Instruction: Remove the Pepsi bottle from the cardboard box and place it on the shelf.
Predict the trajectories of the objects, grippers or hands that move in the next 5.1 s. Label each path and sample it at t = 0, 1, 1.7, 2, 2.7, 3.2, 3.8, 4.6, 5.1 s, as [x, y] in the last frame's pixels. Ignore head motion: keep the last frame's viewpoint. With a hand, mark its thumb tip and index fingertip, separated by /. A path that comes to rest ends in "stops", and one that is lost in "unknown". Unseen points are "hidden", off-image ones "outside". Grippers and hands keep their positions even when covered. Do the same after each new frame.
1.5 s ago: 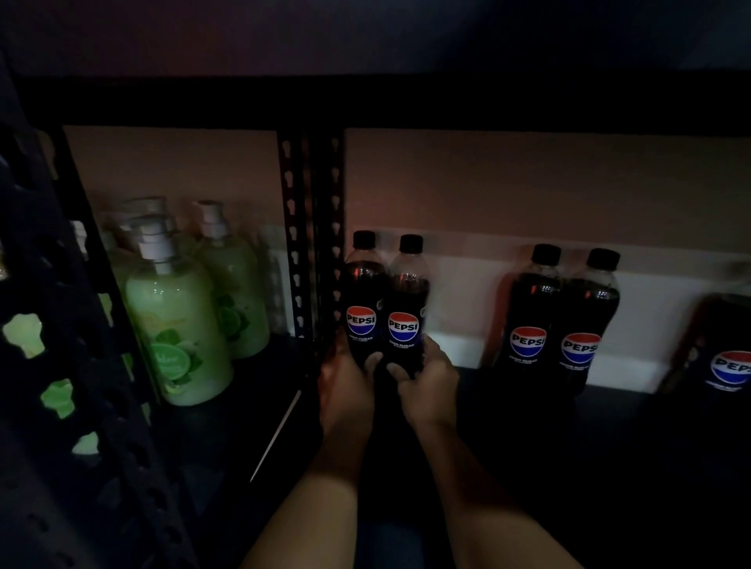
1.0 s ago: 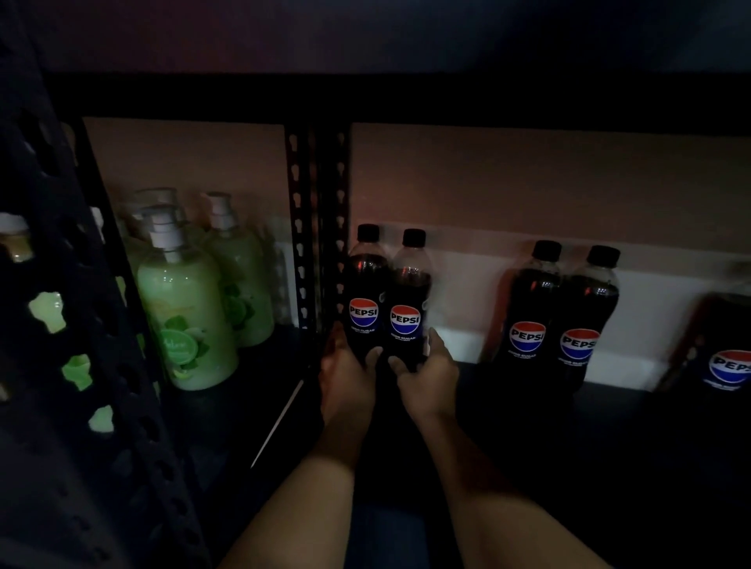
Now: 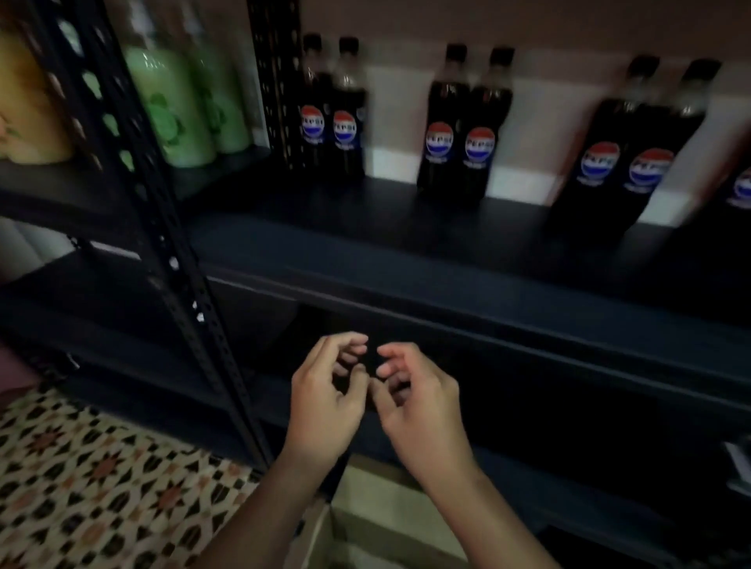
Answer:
Pepsi bottle: hidden outside outside outside outside [418, 497] [535, 213] [518, 167] [522, 145]
Pepsi bottle: hidden outside outside outside outside [467, 515] [656, 238] [594, 181] [580, 161]
left hand: [356, 367]/[367, 343] outside outside outside [420, 546]/[417, 530] [452, 439]/[443, 429] outside/[602, 26] [572, 56]/[561, 55] [560, 59]/[559, 46]
right hand: [372, 386]/[376, 354] outside outside outside [442, 566]/[446, 541] [487, 451]/[483, 441] outside/[690, 37] [637, 54]/[615, 72] [622, 59]/[600, 79]

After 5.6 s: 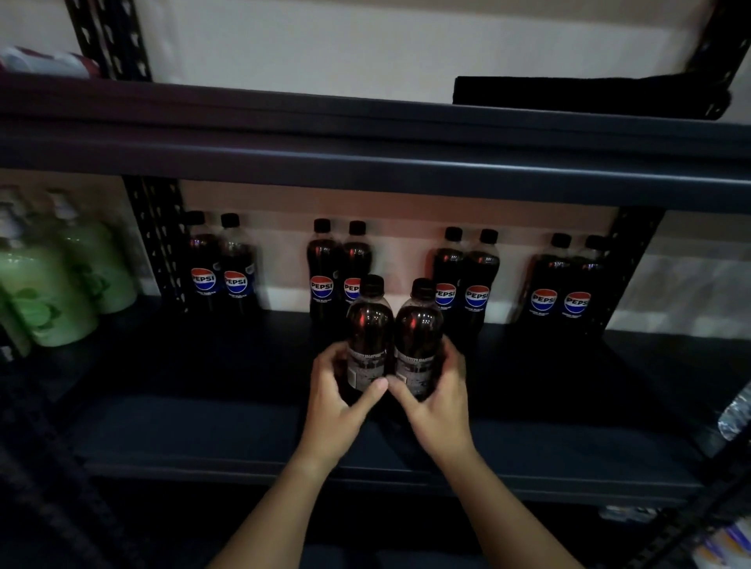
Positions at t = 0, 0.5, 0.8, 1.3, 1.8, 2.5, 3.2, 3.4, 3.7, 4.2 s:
Pepsi bottle: [368, 346] [369, 348] [369, 348] [371, 344] [373, 342] [374, 339] [376, 326] [381, 318] [385, 309] [386, 306]
Pepsi bottle: [417, 350] [417, 350] [418, 351] [414, 348] [416, 346] [418, 345] [418, 331] [421, 320] [423, 310] [423, 309]
left hand: [386, 383]/[354, 343] [374, 393]/[356, 358] [381, 390]/[354, 352] [376, 390]/[354, 353] [378, 390]/[357, 360] [376, 387]/[352, 357] [381, 374]/[358, 342] [385, 362]/[363, 334] [388, 354]/[368, 325] [392, 349]/[366, 321]
right hand: [389, 379]/[433, 333] [397, 397]/[430, 360] [388, 402]/[427, 359] [393, 402]/[426, 363] [395, 397]/[430, 360] [399, 391]/[430, 354] [403, 381]/[429, 346] [411, 367]/[428, 335] [410, 353]/[431, 325] [409, 347]/[435, 322]

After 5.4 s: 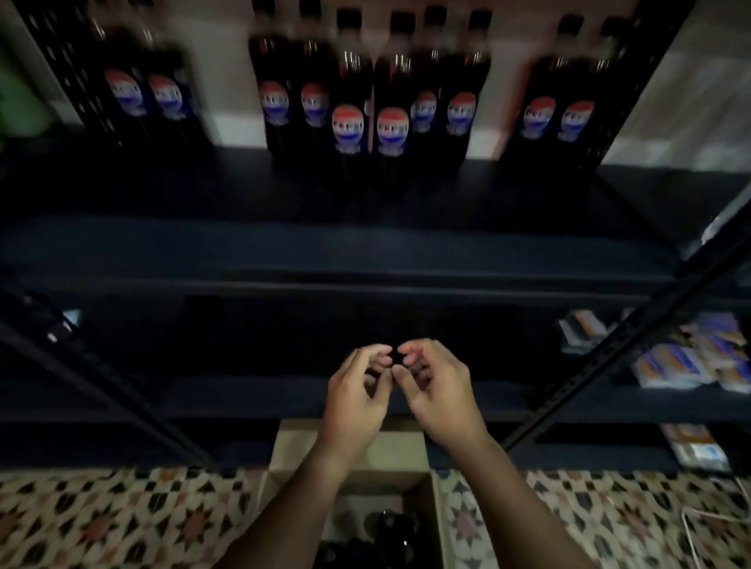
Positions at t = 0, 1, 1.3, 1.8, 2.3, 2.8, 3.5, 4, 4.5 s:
Pepsi bottle: hidden [388, 528] [389, 529] [384, 526] [362, 528] [337, 558] [313, 439] [164, 210] [88, 103]
Pepsi bottle: hidden [407, 536] [407, 535] [406, 529] [393, 525] [367, 557] [350, 438] [254, 217] [170, 112]
left hand: [385, 371]/[390, 351] [392, 533]/[392, 514] [394, 532]/[391, 513] [392, 519]/[387, 505] [374, 499]/[367, 491] [352, 513]/[350, 500] [319, 375]/[322, 376] [149, 23]/[179, 65] outside
right hand: [398, 367]/[399, 353] [410, 517]/[407, 512] [412, 517]/[409, 503] [406, 507]/[409, 490] [400, 492]/[405, 477] [376, 506]/[374, 496] [355, 380]/[350, 370] [254, 73]/[241, 42] outside

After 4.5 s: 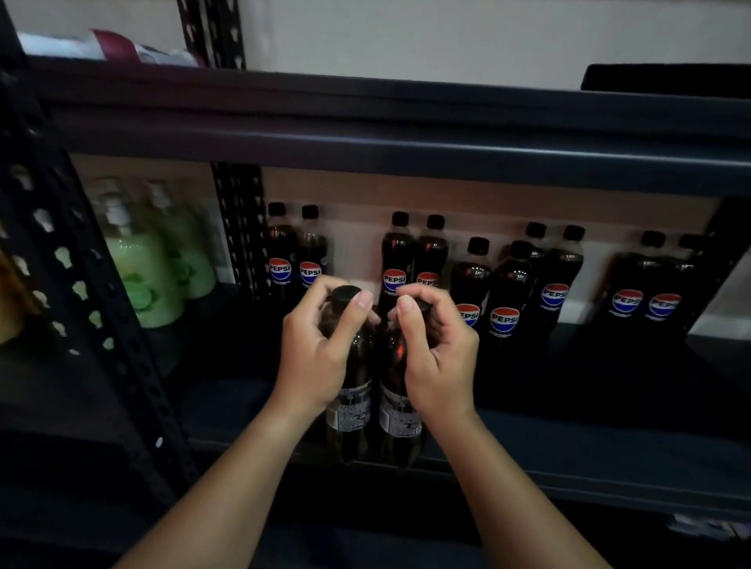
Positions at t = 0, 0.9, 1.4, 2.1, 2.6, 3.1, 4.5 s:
Pepsi bottle: [350, 380] [323, 337] [327, 335] stops
Pepsi bottle: [402, 386] [362, 339] [374, 339] stops
left hand: [367, 292]/[367, 299] [344, 285]/[341, 271] [345, 382]/[314, 343] [345, 383]/[320, 343] [338, 382]/[324, 349] [340, 379]/[322, 357] [337, 381]/[320, 345]
right hand: [408, 297]/[399, 290] [374, 287]/[398, 260] [347, 388]/[400, 342] [349, 391]/[395, 348] [355, 394]/[394, 353] [354, 394]/[395, 352] [358, 387]/[394, 349]

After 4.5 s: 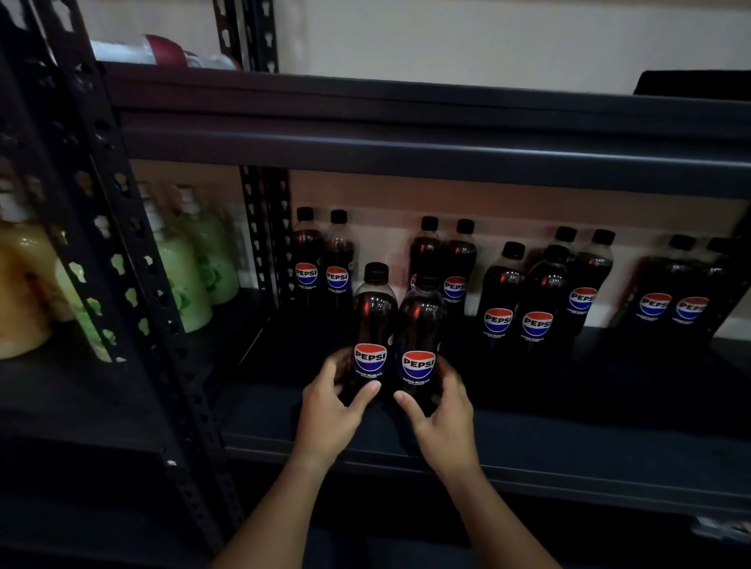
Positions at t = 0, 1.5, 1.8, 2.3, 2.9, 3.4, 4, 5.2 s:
Pepsi bottle: [372, 339] [365, 297] [365, 296] [355, 294] stops
Pepsi bottle: [420, 345] [402, 300] [403, 299] [394, 298] stops
left hand: [377, 387]/[357, 351] [376, 334]/[351, 311] [375, 335]/[347, 309] [420, 395]/[405, 364] outside outside outside outside
right hand: [398, 394]/[432, 355] [386, 337]/[416, 308] [383, 343]/[422, 313] [432, 405]/[451, 367] outside outside outside outside

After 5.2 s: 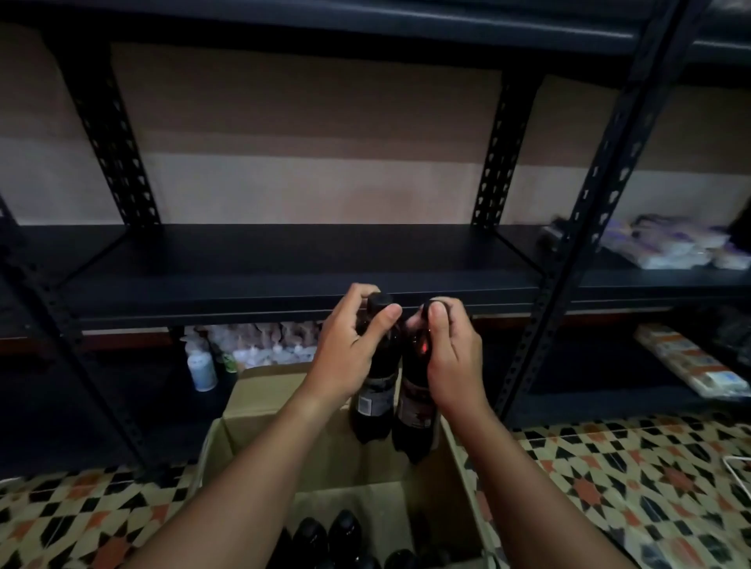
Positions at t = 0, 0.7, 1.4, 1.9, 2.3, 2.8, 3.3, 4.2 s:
Pepsi bottle: [377, 373] [368, 103] outside outside outside outside outside outside
Pepsi bottle: [419, 385] [419, 115] outside outside outside outside outside outside
left hand: [397, 304]/[385, 303] [385, 23]/[380, 45] outside outside outside outside outside outside
right hand: [438, 304]/[421, 314] [446, 22]/[417, 59] outside outside outside outside outside outside

